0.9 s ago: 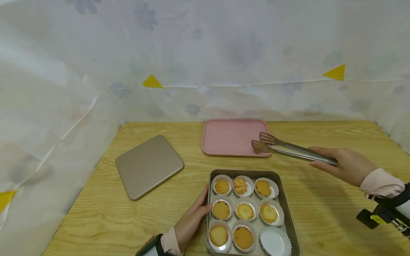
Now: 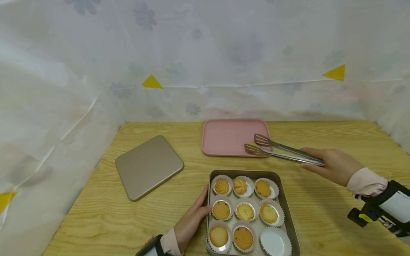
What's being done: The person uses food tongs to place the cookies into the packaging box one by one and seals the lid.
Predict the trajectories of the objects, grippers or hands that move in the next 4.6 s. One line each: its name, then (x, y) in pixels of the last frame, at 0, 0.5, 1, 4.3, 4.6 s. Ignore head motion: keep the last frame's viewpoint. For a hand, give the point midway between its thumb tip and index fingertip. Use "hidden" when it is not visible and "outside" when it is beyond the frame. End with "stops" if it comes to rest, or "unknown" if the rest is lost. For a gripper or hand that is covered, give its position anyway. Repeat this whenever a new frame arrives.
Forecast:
metal food tongs: (287, 152) (284, 152) (284, 151) (341, 239) (341, 223)
round golden cookie: (253, 147) (252, 145) (252, 145) (270, 239) (270, 239)
right hand: (303, 158) (300, 157) (302, 158) (367, 239) (366, 227)

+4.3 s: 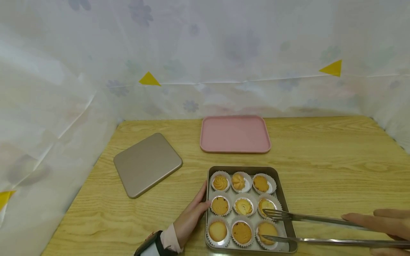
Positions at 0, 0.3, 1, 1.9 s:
metal food tongs: (336, 232) (337, 216) (337, 159) (323, 165)
right hand: (362, 231) (361, 220) (358, 165) (332, 179)

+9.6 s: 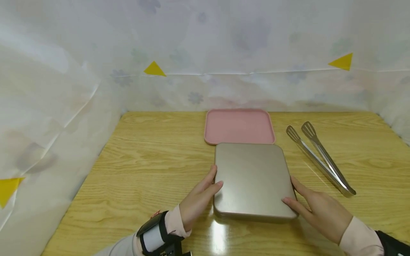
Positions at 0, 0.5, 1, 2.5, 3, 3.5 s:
right hand: (290, 187) (290, 188) (290, 185) (283, 162) (284, 156) (279, 147)

